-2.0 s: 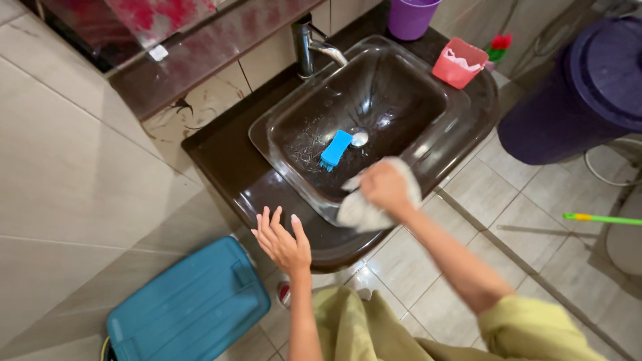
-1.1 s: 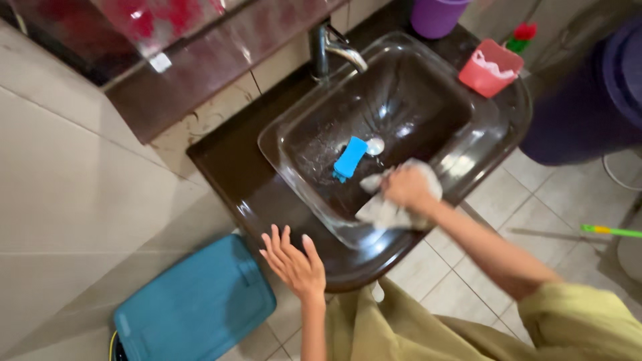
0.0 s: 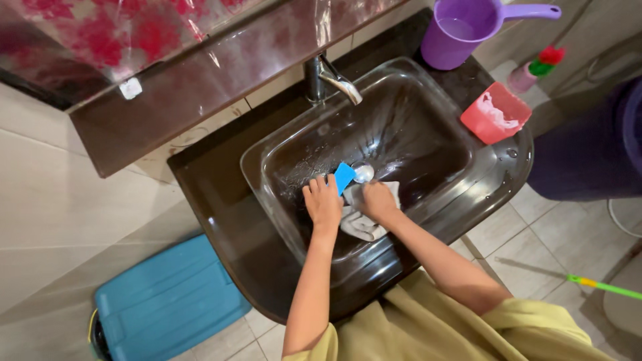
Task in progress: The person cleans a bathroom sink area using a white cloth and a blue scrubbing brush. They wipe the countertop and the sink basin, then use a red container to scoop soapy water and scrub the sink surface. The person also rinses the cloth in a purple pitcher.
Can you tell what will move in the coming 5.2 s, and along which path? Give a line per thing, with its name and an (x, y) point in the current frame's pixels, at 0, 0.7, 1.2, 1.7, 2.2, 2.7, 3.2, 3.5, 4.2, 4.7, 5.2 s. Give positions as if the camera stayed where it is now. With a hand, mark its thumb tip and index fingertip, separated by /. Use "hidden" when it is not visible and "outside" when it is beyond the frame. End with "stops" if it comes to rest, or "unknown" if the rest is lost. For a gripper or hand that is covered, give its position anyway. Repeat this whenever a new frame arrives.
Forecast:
white cloth: (367, 213) (319, 199) (333, 190) (330, 167) (286, 152) (326, 211) (262, 154) (270, 191) (283, 215) (285, 155) (353, 129)
blue scrubbing brush: (342, 178) (286, 190) (280, 194) (281, 196) (279, 197) (267, 206) (259, 215) (250, 221) (239, 234) (261, 224) (267, 220)
left hand: (339, 198)/(331, 178) (296, 202)/(273, 196) (290, 208)/(265, 204) (288, 209)/(264, 205) (287, 211)/(264, 207) (275, 218)/(257, 216) (265, 226)/(250, 224) (255, 235)/(241, 232) (243, 254)/(229, 250) (264, 242)/(250, 237) (271, 235)/(259, 230)
right hand: (363, 202)/(367, 194) (300, 210)/(291, 181) (318, 203)/(329, 174) (308, 166)/(333, 145) (272, 173)/(278, 145) (319, 222)/(306, 210) (259, 168)/(243, 154) (266, 205)/(253, 202) (268, 219)/(251, 215) (280, 150)/(272, 134) (337, 122)/(363, 106)

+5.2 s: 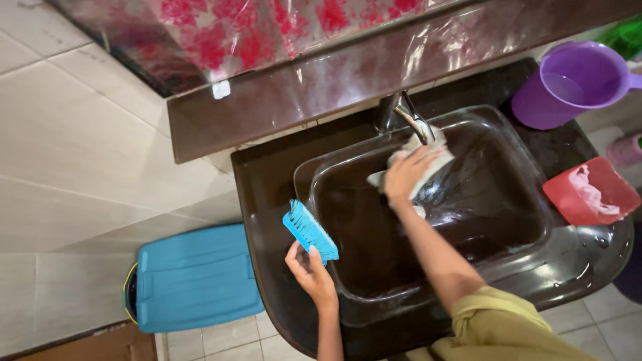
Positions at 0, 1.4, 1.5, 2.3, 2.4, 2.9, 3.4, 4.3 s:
white cloth: (416, 163) (345, 248) (361, 274) (367, 292) (373, 298) (483, 252) (549, 189) (526, 86)
blue scrubbing brush: (310, 232) (312, 228) (310, 229) (307, 224) (320, 226) (388, 229) (399, 200) (399, 208)
left hand: (312, 250)/(302, 242) (314, 245)/(301, 237) (312, 246)/(299, 238) (306, 241)/(297, 230) (317, 239)/(307, 228) (386, 234)/(372, 221) (405, 214)/(386, 201) (533, 182)/(500, 173)
right hand: (401, 153)/(432, 143) (337, 266)/(335, 230) (353, 287)/(339, 261) (344, 317)/(332, 298) (354, 319)/(342, 300) (462, 249)/(463, 244) (576, 167)/(554, 165) (520, 82)/(529, 60)

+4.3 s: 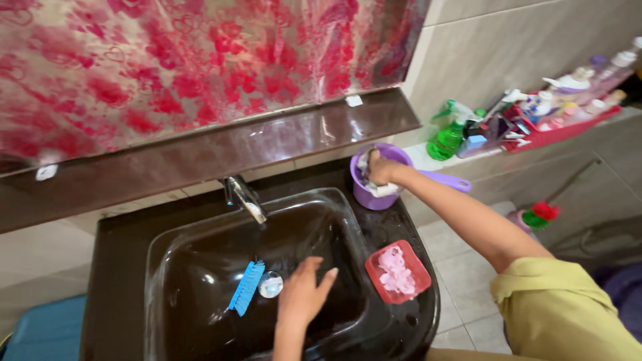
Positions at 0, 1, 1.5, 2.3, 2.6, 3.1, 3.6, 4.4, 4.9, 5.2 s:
white cloth: (375, 176) (381, 176) (367, 194) (143, 289) (89, 306) (85, 311) (76, 316) stops
purple pitcher with handle: (379, 175) (387, 175) (374, 192) (152, 285) (92, 306) (80, 313) (68, 318) stops
red square container: (397, 272) (397, 272) (397, 272) (397, 272) (397, 272) (397, 272) (397, 272) (386, 273) (347, 280) (330, 280)
small pink scrubbing rag: (396, 272) (396, 272) (396, 272) (396, 272) (396, 272) (396, 272) (396, 272) (383, 273) (345, 270) (332, 266)
left hand: (333, 270)/(317, 258) (407, 209)/(391, 193) (373, 226)/(377, 218) (135, 343)/(146, 323) outside/(79, 345) outside/(64, 353) (219, 332)/(220, 318) (394, 307)/(356, 254) (371, 299)/(322, 268) (356, 301)/(306, 274)
right hand: (367, 174)/(377, 156) (416, 180)/(427, 176) (408, 197)/(420, 205) (196, 281)/(200, 278) (131, 306)/(138, 300) (124, 334)/(125, 318) (325, 286)/(327, 270) (411, 278)/(410, 261) (360, 287)/(343, 271) (344, 282)/(342, 275)

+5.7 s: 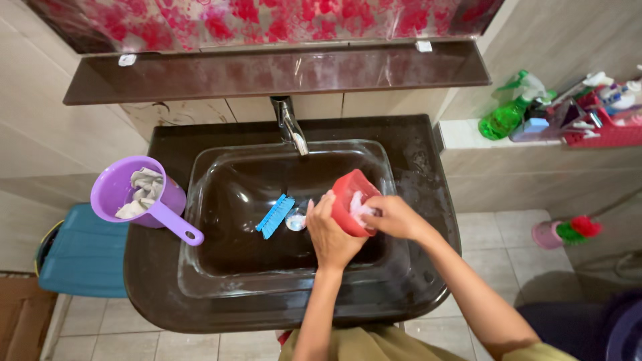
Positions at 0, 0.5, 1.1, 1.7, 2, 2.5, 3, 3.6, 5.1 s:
red square container: (356, 203) (325, 196) (306, 172) (303, 172) (303, 172) (304, 173) (296, 174) (290, 176) (285, 180)
small pink scrubbing rag: (360, 209) (350, 136) (300, 119) (298, 119) (297, 122) (297, 126) (301, 127) (306, 130) (283, 138)
left hand: (368, 220)/(331, 196) (348, 213)/(298, 200) (331, 194)/(285, 178) (328, 193)/(282, 177) (328, 194)/(284, 178) (328, 195)/(283, 179) (321, 196)/(277, 181) (317, 197)/(271, 183) (312, 201)/(267, 184)
right hand: (365, 219)/(366, 218) (355, 143)/(355, 141) (307, 135)/(301, 128) (309, 136)/(298, 126) (301, 134)/(291, 125) (304, 136)/(297, 128) (303, 136)/(295, 129) (310, 137)/(300, 132) (293, 152)/(290, 144)

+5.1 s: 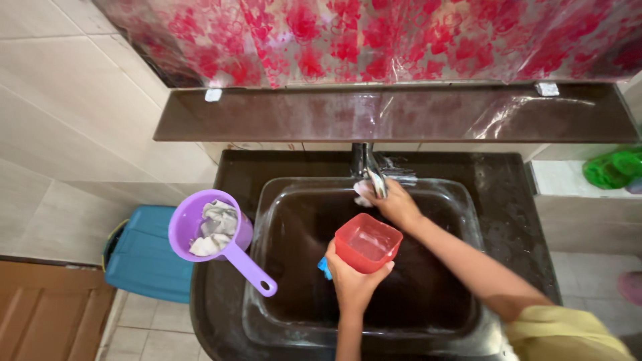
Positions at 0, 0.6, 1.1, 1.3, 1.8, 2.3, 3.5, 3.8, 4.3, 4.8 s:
red square container: (367, 243) (351, 252) (368, 250) (373, 250) (382, 251) (382, 251) (386, 250) (402, 253) (412, 259) (418, 264)
small pink scrubbing rag: (364, 191) (366, 187) (394, 193) (398, 196) (406, 192) (399, 188) (430, 195) (428, 203) (443, 208) (459, 207)
left hand: (391, 264)/(339, 236) (375, 270)/(324, 246) (391, 273)/(338, 243) (397, 272)/(345, 242) (405, 273)/(354, 242) (405, 273)/(355, 241) (411, 273)/(360, 241) (426, 278)/(373, 241) (437, 285)/(384, 247) (442, 292)/(388, 253)
right hand: (367, 198)/(364, 189) (379, 192)/(371, 180) (404, 205)/(386, 191) (412, 207)/(395, 195) (419, 201)/(401, 188) (413, 195)/(397, 184) (442, 202)/(426, 189) (442, 212)/(424, 198) (458, 215)/(441, 202) (470, 218)/(454, 202)

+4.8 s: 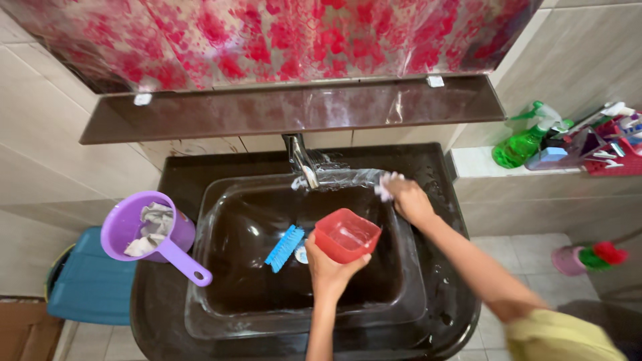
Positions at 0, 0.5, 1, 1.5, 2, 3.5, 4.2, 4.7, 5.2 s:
red square container: (347, 235) (363, 235) (374, 236) (377, 242) (343, 227) (317, 221) (316, 224) (320, 227) (324, 235)
small pink scrubbing rag: (388, 185) (408, 212) (375, 223) (367, 185) (360, 156) (353, 164) (328, 166) (335, 168) (381, 163)
left hand: (368, 257)/(322, 229) (384, 258)/(341, 227) (395, 258)/(355, 219) (395, 262)/(358, 222) (363, 248)/(319, 218) (338, 240)/(294, 214) (335, 242)/(292, 217) (338, 245)/(296, 220) (344, 253)/(298, 226)
right hand: (398, 194)/(383, 181) (422, 221)/(403, 206) (388, 248)/(370, 233) (384, 257)/(371, 250) (364, 156)/(357, 145) (367, 168)/(350, 163) (339, 169)/(330, 162) (345, 169)/(333, 164) (387, 167)/(382, 160)

